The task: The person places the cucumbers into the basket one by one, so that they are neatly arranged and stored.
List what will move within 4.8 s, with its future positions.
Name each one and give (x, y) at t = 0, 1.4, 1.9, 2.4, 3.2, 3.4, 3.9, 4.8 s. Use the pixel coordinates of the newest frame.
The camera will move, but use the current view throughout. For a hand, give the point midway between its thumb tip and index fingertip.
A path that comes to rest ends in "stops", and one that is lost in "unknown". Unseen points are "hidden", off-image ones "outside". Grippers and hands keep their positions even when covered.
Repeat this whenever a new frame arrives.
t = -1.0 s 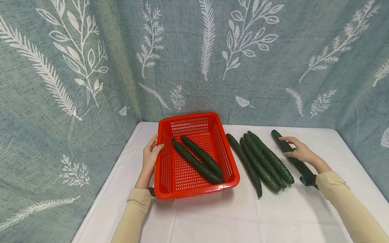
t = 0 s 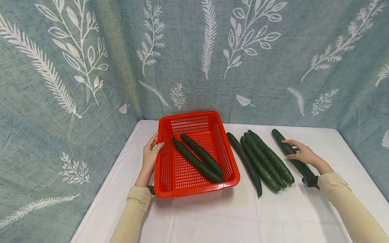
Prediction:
dark green cucumber: (294, 156) (289, 146) (280, 141) (270, 138) (259, 134) (256, 132) (244, 132) (223, 137)
right hand: (273, 148) (269, 140) (261, 137) (251, 135) (239, 127) (236, 126) (225, 125) (204, 129)

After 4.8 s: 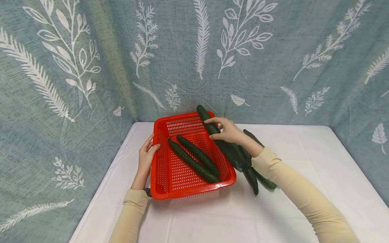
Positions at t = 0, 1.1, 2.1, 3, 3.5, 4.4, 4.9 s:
dark green cucumber: (218, 137) (201, 139) (196, 146) (193, 151) stops
right hand: (199, 129) (183, 132) (178, 139) (177, 145) (177, 147) (182, 139) (187, 134)

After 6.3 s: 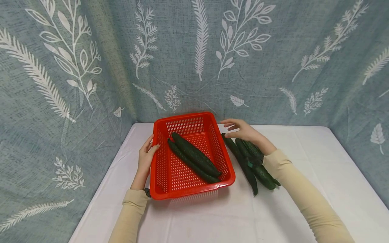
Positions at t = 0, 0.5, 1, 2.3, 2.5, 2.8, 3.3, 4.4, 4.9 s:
bumpy dark green cucumber: (266, 154) (266, 154) (266, 154) (266, 154) (266, 154) (266, 155) (267, 155) (267, 147) (265, 142)
right hand: (214, 129) (226, 130) (236, 134) (249, 149) (250, 151) (251, 153) (252, 154) (253, 145) (251, 140)

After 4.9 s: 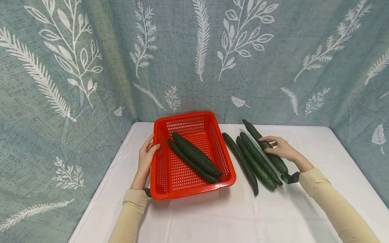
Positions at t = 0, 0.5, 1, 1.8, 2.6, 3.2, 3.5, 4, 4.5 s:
bumpy dark green cucumber: (266, 146) (261, 140) (254, 137) (244, 130) (229, 128) (218, 126) (213, 128) (205, 131) (202, 137)
right hand: (252, 144) (247, 139) (241, 135) (231, 130) (216, 126) (205, 126) (201, 127) (194, 131) (191, 136)

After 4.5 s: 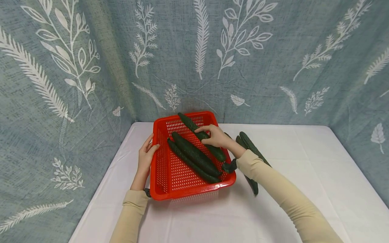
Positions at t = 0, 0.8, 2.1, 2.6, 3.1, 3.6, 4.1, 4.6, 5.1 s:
bumpy dark green cucumber: (202, 137) (201, 141) (197, 145) stops
right hand: (191, 136) (189, 140) (187, 144) (189, 139) (193, 137) (203, 132) (214, 131) (223, 134) (232, 138)

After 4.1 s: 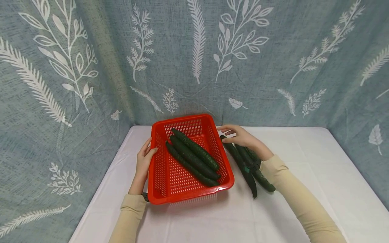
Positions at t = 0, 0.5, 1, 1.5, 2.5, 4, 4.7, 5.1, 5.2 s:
slender dark green cucumber: (257, 160) (257, 160) (257, 160) (257, 160) (255, 160) (253, 160) (254, 154) (250, 151) (249, 151)
right hand: (212, 134) (221, 137) (230, 141) (238, 145) (242, 154) (242, 155) (243, 148) (240, 143) (239, 143)

